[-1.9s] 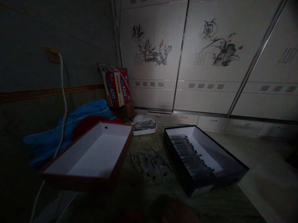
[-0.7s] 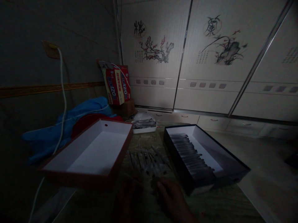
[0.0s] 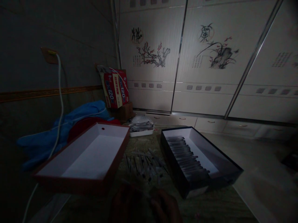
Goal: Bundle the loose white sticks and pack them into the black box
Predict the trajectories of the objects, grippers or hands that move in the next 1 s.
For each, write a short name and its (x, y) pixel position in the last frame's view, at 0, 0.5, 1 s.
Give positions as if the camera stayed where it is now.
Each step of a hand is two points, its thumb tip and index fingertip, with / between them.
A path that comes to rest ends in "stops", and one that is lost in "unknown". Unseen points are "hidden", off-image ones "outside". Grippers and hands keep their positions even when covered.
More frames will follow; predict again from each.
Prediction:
right hand: (152, 200)/(152, 204) (151, 202)/(150, 197) (156, 198)/(151, 196)

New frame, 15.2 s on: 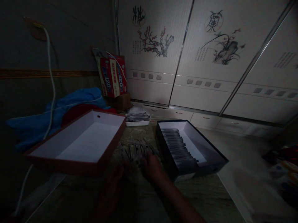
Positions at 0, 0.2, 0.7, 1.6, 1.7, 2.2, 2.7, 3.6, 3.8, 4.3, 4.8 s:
right hand: (144, 160)/(142, 158) (145, 156)/(144, 149) (141, 178)/(141, 190) (142, 179)/(141, 182) (144, 178)/(141, 186) (142, 180)/(141, 178) (145, 177)/(141, 186) (145, 177)/(143, 179) (144, 177)/(145, 177) (142, 178)/(142, 181) (147, 182)/(148, 191)

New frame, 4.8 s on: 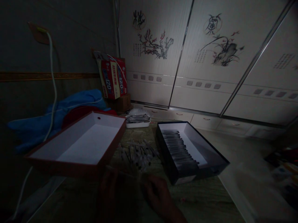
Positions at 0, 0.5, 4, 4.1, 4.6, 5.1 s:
thin translucent white stick: (123, 173) (126, 170) (128, 168) (128, 166) hidden hidden
right hand: (147, 185)/(148, 194) (156, 166)/(154, 171) unknown

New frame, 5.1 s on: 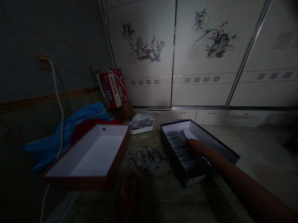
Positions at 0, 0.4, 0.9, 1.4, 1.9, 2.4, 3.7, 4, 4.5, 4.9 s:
white stick with dark tip: hidden (188, 131) (147, 187) (148, 193) (147, 188) (146, 183) (141, 182) stops
left hand: (136, 179)/(132, 175) (136, 179)/(136, 177) (143, 182)/(145, 179) (145, 196)/(146, 191) unknown
right hand: (187, 148)/(187, 146) (195, 140)/(193, 142) (151, 203)/(146, 197) (158, 203)/(151, 201) (157, 217)/(157, 222) (162, 189)/(161, 193) (156, 188)/(157, 199) (156, 188)/(154, 190) (157, 186)/(155, 192) (155, 188)/(155, 187)

